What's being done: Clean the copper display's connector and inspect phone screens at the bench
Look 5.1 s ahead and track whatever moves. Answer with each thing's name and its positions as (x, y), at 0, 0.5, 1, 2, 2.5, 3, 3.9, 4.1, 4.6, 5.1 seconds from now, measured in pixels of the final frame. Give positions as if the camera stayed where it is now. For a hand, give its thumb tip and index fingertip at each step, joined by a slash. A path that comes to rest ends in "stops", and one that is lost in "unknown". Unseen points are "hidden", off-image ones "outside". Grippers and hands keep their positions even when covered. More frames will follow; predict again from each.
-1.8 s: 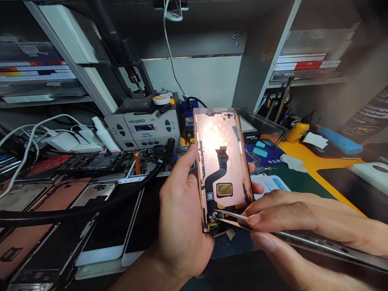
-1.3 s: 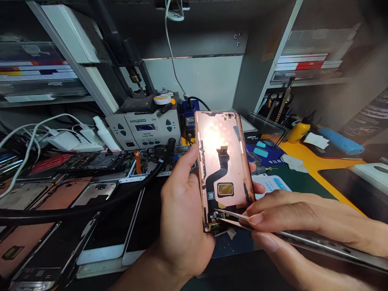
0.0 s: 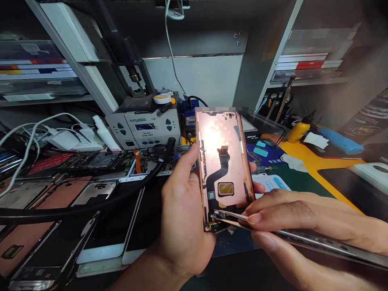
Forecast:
copper-backed phone display: (224, 170) (224, 170) (224, 169) (224, 170) (215, 161) (194, 146) (198, 145) (203, 149) (208, 153) (210, 154)
metal tweezers: (297, 238) (299, 236) (298, 238) (300, 239) (386, 159) (248, 150) (251, 154) stops
left hand: (202, 148)/(247, 149) (202, 148)/(247, 149) (202, 148)/(247, 150) (202, 149)/(246, 150) (194, 143)/(237, 145) (181, 129)/(210, 126) (175, 127)/(214, 121) (176, 129)/(216, 122) (176, 134)/(221, 121) (176, 133)/(224, 122)
right hand: (253, 226)/(254, 227) (252, 234)/(252, 230) (253, 230)/(253, 232) (254, 226)/(250, 231) (318, 149)/(316, 144) (247, 164)/(270, 167) (232, 233)/(240, 216) (230, 233)/(240, 221) (230, 231)/(245, 230) (233, 221)/(238, 242)

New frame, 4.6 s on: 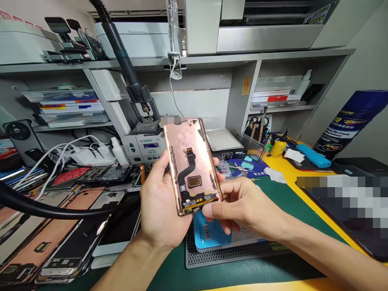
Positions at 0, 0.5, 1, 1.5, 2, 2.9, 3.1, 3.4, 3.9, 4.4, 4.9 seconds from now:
copper-backed phone display: (192, 166) (193, 167) (192, 166) (190, 168) (197, 172) (198, 175) (198, 174) (200, 174) (200, 175) (195, 173) (195, 172)
left hand: (172, 154)/(201, 146) (172, 154)/(202, 146) (171, 155)/(205, 149) (172, 155)/(206, 152) (178, 159)/(223, 163) (177, 165)/(210, 155) (178, 162)/(209, 152) (180, 164)/(222, 163) (181, 164)/(225, 166) (177, 163)/(215, 160) (176, 161)/(212, 157)
right hand: (202, 213)/(217, 219) (204, 208)/(212, 226) (207, 205)/(208, 230) (203, 215)/(207, 224) (197, 214)/(206, 232) (193, 215)/(202, 230) (193, 219)/(204, 231) (196, 219)/(202, 222) (202, 214)/(208, 226) (206, 207)/(209, 228) (212, 202)/(202, 232)

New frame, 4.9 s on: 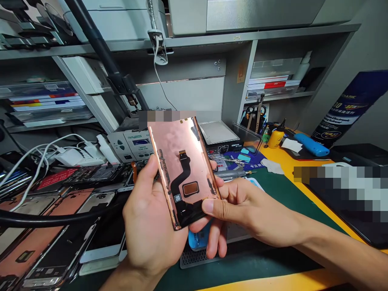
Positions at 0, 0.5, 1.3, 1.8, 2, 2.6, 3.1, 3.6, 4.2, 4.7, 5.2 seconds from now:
copper-backed phone display: (184, 170) (178, 171) (166, 174) (165, 172) (170, 172) (175, 171) (180, 172) (182, 171) (183, 171) (191, 175) (192, 174)
left hand: (161, 159)/(202, 152) (155, 158)/(195, 151) (138, 172)/(176, 155) (141, 165)/(186, 150) (143, 167)/(179, 153) (154, 162)/(190, 150) (161, 161)/(199, 154) (161, 159)/(199, 151) (161, 159)/(207, 158) (167, 162)/(210, 156) (171, 161)/(207, 154)
right hand: (202, 203)/(193, 235) (206, 195)/(197, 221) (193, 200)/(202, 205) (203, 186)/(203, 212) (203, 187)/(210, 217) (203, 198)/(206, 207) (199, 189)/(203, 210) (200, 196)/(202, 210) (198, 197)/(199, 208) (191, 220)/(192, 221) (193, 222)/(194, 219)

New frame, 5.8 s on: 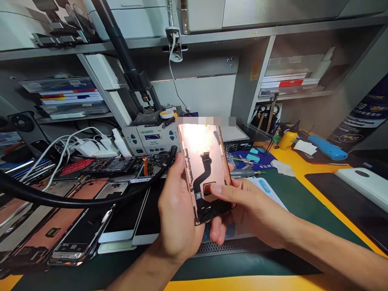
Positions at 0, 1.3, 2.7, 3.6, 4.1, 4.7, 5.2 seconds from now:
copper-backed phone display: (205, 170) (205, 169) (203, 169) (199, 167) (188, 164) stops
left hand: (186, 155)/(227, 157) (186, 156)/(225, 153) (183, 154)/(227, 157) (177, 152)/(214, 150) (167, 151)/(200, 143) (163, 155)/(199, 142) (168, 153)/(202, 146)
right hand: (209, 187)/(203, 208) (202, 215)/(205, 205) (204, 219)/(207, 216) (224, 211)/(213, 213) (216, 212)/(222, 207) (211, 198)/(214, 207) (217, 189)/(215, 212)

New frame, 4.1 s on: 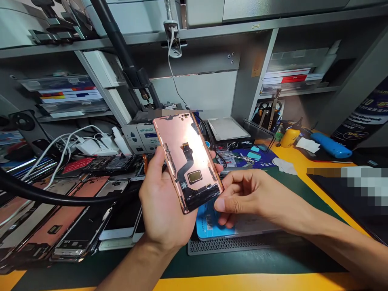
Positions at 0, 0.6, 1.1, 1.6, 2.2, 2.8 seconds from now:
copper-backed phone display: (187, 162) (186, 161) (188, 163) (186, 166) (192, 173) (196, 173)
left hand: (165, 149)/(199, 140) (161, 153)/(198, 139) (167, 151)/(201, 143) (164, 149)/(194, 142) (178, 154)/(203, 150) (181, 154)/(204, 152)
right hand: (215, 211)/(221, 205) (210, 197)/(213, 206) (216, 187)/(215, 211) (227, 198)/(221, 187) (222, 195)/(214, 199) (224, 205)/(212, 205)

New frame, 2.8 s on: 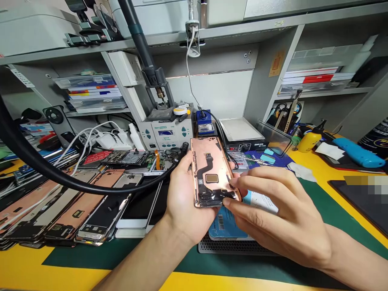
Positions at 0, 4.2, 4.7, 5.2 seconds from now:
copper-backed phone display: (212, 171) (171, 253) (175, 266) outside
right hand: (240, 206)/(228, 204) (140, 248)/(143, 261) (134, 264)/(150, 266) outside

